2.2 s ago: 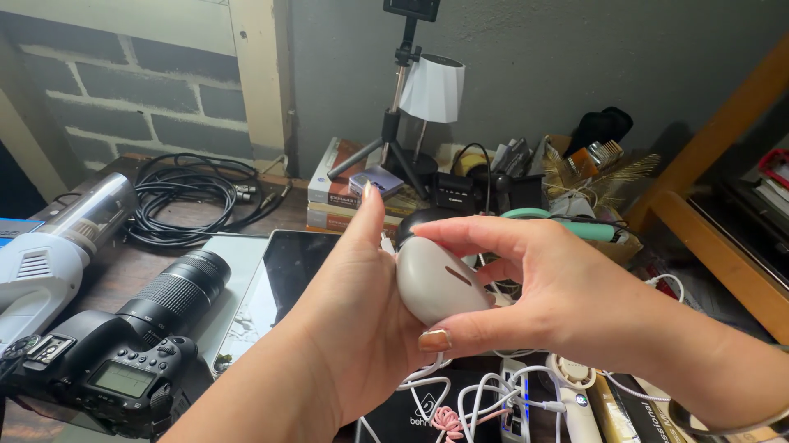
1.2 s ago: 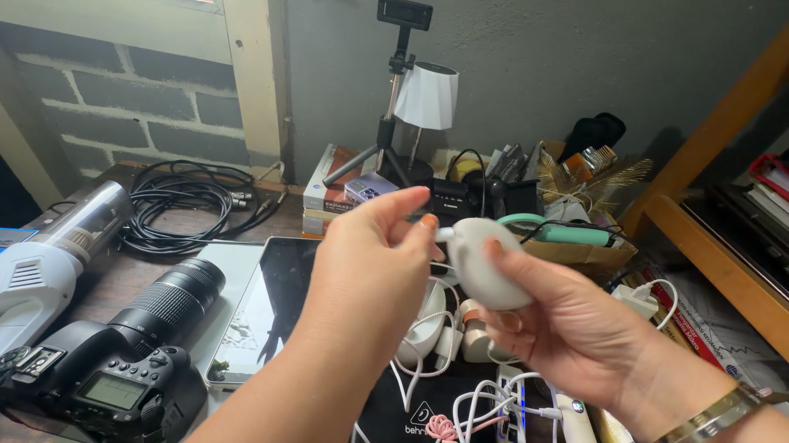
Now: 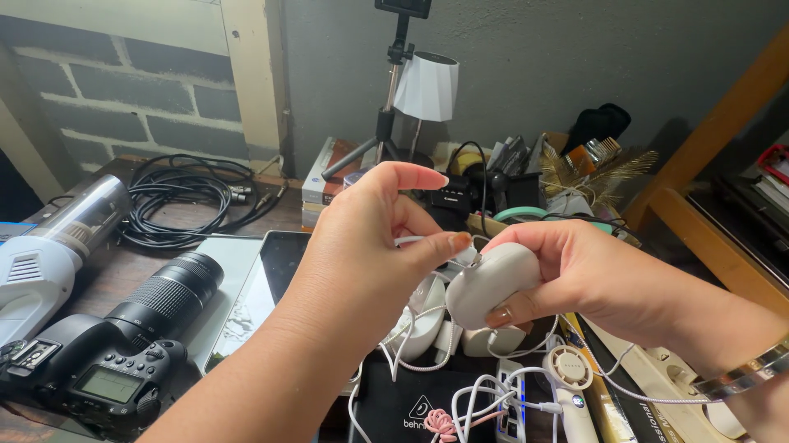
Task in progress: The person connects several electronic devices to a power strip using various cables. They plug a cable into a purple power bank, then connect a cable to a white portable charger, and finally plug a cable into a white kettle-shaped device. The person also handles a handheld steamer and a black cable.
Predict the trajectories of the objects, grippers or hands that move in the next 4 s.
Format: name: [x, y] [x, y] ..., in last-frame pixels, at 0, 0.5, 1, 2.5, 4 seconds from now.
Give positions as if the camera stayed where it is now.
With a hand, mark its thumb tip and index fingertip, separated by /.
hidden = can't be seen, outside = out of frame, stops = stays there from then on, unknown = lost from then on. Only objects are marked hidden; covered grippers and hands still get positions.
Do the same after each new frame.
beige oval earbud case: [492, 285] [507, 280] [494, 243] [467, 277] [537, 330]
white USB charging cable: [390, 359] [385, 354] [385, 351] [388, 362] [451, 362]
left hand: [462, 242]/[441, 180] [457, 235]/[419, 200] [444, 224]/[400, 197] [416, 213]/[407, 217] [505, 259]/[501, 271]
right hand: [504, 312]/[477, 273] [521, 267]/[482, 250] [520, 207]/[467, 205] [510, 248]/[451, 255] [539, 292]/[481, 304]

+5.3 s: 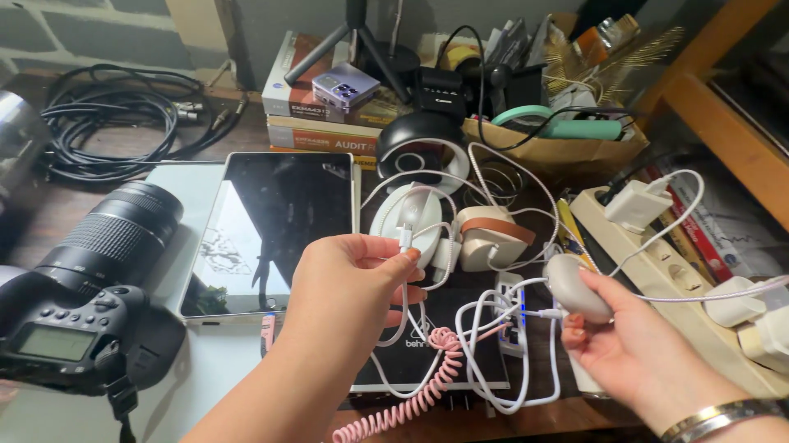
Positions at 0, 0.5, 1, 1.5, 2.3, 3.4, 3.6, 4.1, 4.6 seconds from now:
beige oval earbud case: [578, 289] [450, 286] [434, 313] stops
white USB charging cable: [399, 330] [368, 331] [339, 335] [332, 313] [321, 319] [361, 268] [343, 296] [351, 298] [353, 300]
white portable speaker with handle: [408, 224] [408, 224] [408, 224] [403, 227] [408, 233] [435, 131] [438, 137] [442, 167] [449, 171]
left hand: [418, 246]/[410, 258] [383, 244]/[377, 256] [352, 241]/[352, 256] [346, 218]/[342, 230] [334, 218]/[332, 230] [429, 103]/[422, 129] [437, 134]/[417, 145] [425, 171]/[400, 182] [415, 179]/[389, 189]
right hand: [581, 276]/[571, 285] [455, 285]/[451, 269] [443, 274]/[462, 256] [425, 197]/[425, 188] [411, 219]/[432, 233] [511, 90]/[483, 83] [512, 69]/[491, 78] [495, 54]/[456, 84] [480, 59]/[442, 95]

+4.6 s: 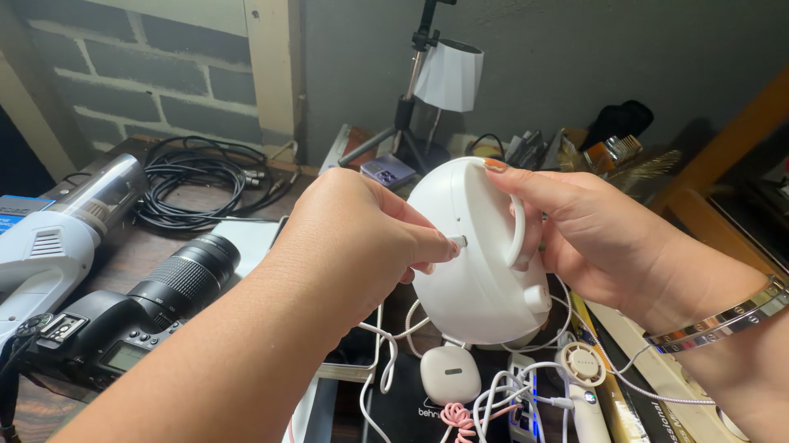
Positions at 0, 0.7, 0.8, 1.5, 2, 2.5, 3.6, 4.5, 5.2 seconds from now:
white USB charging cable: [390, 345] [388, 339] [389, 338] [390, 343] [384, 344] [390, 343] [401, 359] [416, 319] [408, 315]
white portable speaker with handle: [478, 251] [473, 253] [473, 252] [471, 251] [472, 253] [491, 258] [509, 269] [519, 234] hidden
left hand: [449, 252]/[427, 257] [451, 247]/[430, 253] [451, 248]/[430, 256] [448, 254]/[429, 267] [442, 268]/[421, 278] [462, 282]/[438, 282] [476, 278]/[441, 293] [448, 209]/[431, 230] [471, 185]/[438, 202]
right hand: [503, 167]/[472, 187] [503, 172]/[473, 195] [504, 172]/[473, 197] [505, 176]/[473, 194] [508, 181]/[479, 201] [516, 187]/[504, 218] [509, 185]/[511, 225] [571, 102]/[519, 191] [576, 95]/[504, 163]

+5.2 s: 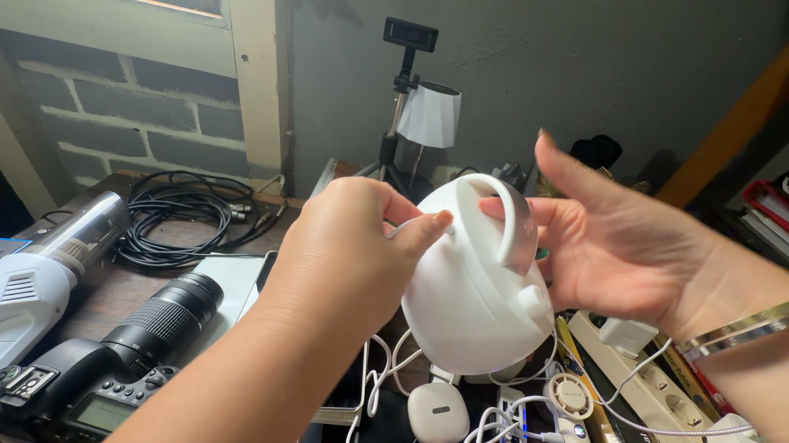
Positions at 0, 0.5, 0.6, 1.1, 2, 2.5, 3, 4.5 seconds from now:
white USB charging cable: [382, 357] [479, 220] [487, 221] [475, 224] [584, 336] [691, 391] [659, 410] hidden
white portable speaker with handle: [477, 277] [494, 242] [499, 242] [492, 256] [523, 250] [550, 340] [533, 348] [525, 286]
left hand: [440, 225]/[410, 240] [502, 228]/[474, 229] [510, 228]/[482, 229] [495, 232]/[468, 241] [580, 320]/[532, 312] [597, 413]/[515, 373] [581, 440]/[462, 216] [521, 300]/[440, 229]
right hand: [532, 141]/[470, 203] [552, 203]/[522, 197] [555, 200]/[531, 198] [543, 206]/[528, 218] [602, 226]/[523, 226] [586, 273]/[492, 264] [566, 276]/[489, 264] [562, 225]/[524, 226]

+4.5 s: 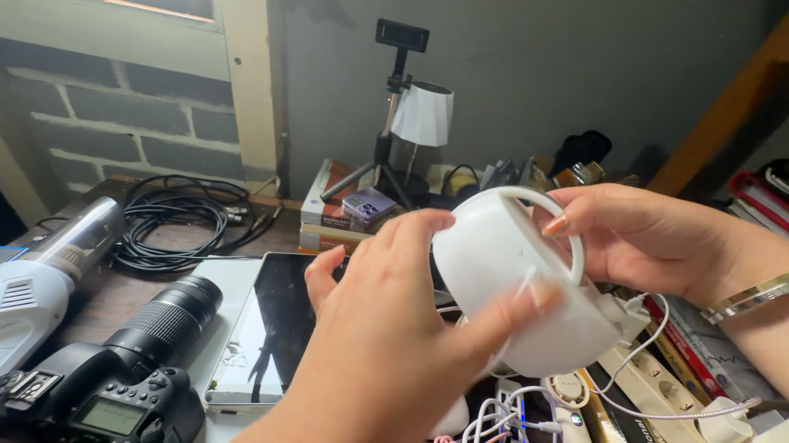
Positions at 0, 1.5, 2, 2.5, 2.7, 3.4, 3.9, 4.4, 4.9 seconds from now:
white USB charging cable: hidden [612, 415] [630, 392] [614, 394] [621, 402] [513, 333] [398, 291] [413, 278] [455, 235]
white portable speaker with handle: [523, 282] [493, 357] [509, 333] [497, 333] [499, 330] [435, 247] [318, 127] [325, 128] [201, 102]
left hand: [519, 293]/[440, 228] [493, 367]/[490, 329] [511, 347]/[502, 321] [497, 347]/[492, 321] [501, 346]/[496, 322] [445, 256]/[432, 249] [321, 111]/[277, 147] [332, 111]/[291, 149] [197, 66]/[161, 124]
right hand: [558, 223]/[521, 225] outside outside outside/[515, 403] [506, 434]/[512, 399] [500, 414]/[519, 418] [504, 420]/[523, 425] [482, 396]/[461, 383] [446, 270]/[436, 270]

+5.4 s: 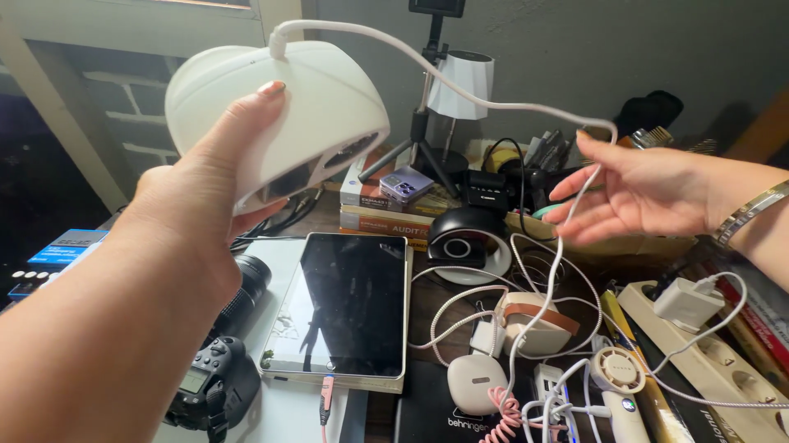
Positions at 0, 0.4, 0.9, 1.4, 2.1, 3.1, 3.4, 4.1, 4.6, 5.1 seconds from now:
white USB charging cable: [592, 176] [609, 89] [533, 270] [420, 296] [427, 297] [431, 298] [434, 297] [443, 301] [441, 309] [452, 310]
white portable speaker with handle: [279, 123] [312, 143] [324, 158] [321, 162] [335, 164] [366, 185] [381, 187] [389, 190] [384, 205] [383, 225]
left hand: [264, 114]/[213, 203] [294, 133]/[252, 208] [307, 153]/[260, 228] [302, 160]/[258, 225] [324, 161]/[294, 206] [363, 172]/[340, 201] [386, 189]/[357, 200] [399, 194]/[376, 205] [392, 208]/[378, 217] [388, 228]/[373, 228]
right hand: [582, 139]/[566, 190] [623, 90]/[598, 98] [568, 274]/[529, 255] [572, 391]/[552, 390] [599, 402]/[585, 404] outside/[569, 423] outside/[571, 425] [595, 441]/[564, 422] [613, 428]/[606, 421] [497, 204]/[466, 179]

